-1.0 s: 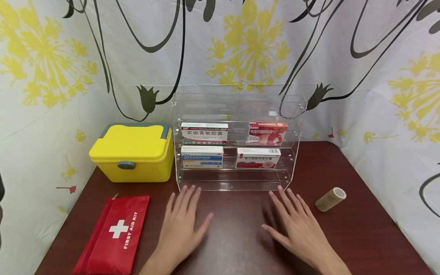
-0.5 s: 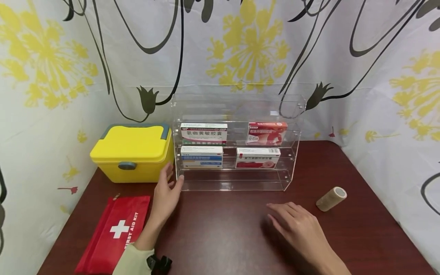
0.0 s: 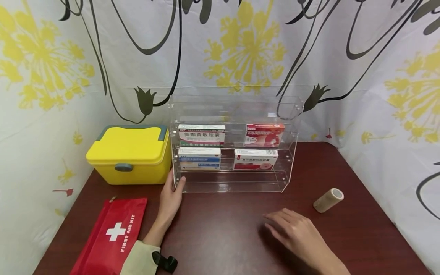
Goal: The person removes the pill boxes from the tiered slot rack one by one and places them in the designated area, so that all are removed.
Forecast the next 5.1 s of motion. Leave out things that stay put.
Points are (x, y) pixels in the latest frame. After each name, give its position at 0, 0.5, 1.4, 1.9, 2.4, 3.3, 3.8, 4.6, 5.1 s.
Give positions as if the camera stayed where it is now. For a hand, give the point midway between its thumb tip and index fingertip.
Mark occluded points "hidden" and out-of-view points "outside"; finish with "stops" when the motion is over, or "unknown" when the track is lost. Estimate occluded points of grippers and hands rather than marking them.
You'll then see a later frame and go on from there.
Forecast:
white and red pill box: (256, 160) (256, 160) (255, 161) (253, 161) (252, 160) (259, 146) (263, 156) (263, 203) (263, 213)
right hand: (268, 220) (278, 164) (278, 157) (278, 156) (278, 156) (287, 140) (293, 150) (291, 192) (285, 199)

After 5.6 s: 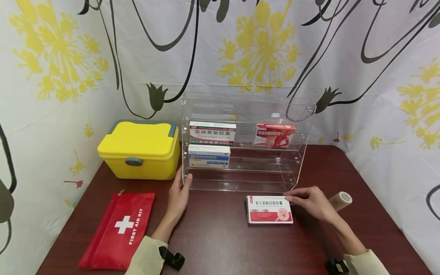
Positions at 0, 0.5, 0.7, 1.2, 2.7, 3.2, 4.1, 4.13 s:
right hand: (290, 197) (289, 197) (289, 197) (291, 196) (235, 154) (231, 154) stops

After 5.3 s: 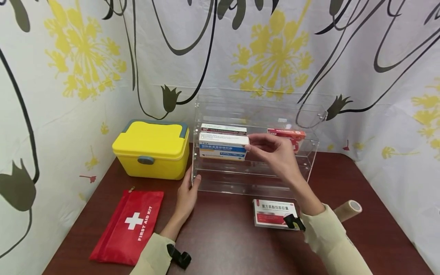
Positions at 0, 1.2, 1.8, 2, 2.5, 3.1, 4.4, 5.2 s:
white and blue pill box: (223, 146) (222, 213) stops
right hand: (252, 144) (245, 200) (240, 201) (240, 201) (241, 201) (296, 168) (306, 138) (306, 134)

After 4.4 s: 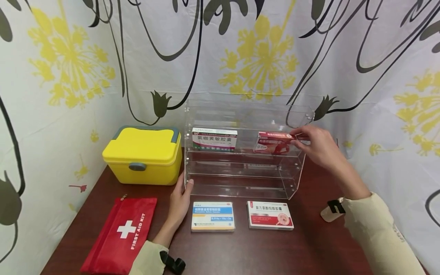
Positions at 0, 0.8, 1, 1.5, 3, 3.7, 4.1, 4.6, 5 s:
red pill box: (274, 143) (274, 143) (274, 142) (280, 130) (281, 254) stops
right hand: (296, 138) (295, 135) (296, 133) (305, 123) (301, 238) (295, 239) (294, 225) (258, 152) (241, 133)

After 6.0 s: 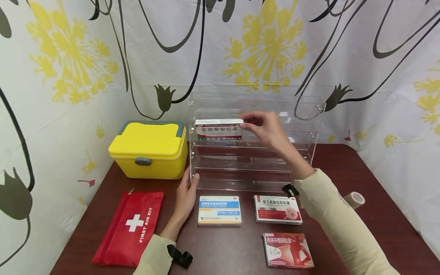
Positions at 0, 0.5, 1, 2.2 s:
white, pink and green pill box: (219, 130) (224, 114) (227, 180) (224, 246)
right hand: (244, 122) (253, 107) (256, 169) (247, 232)

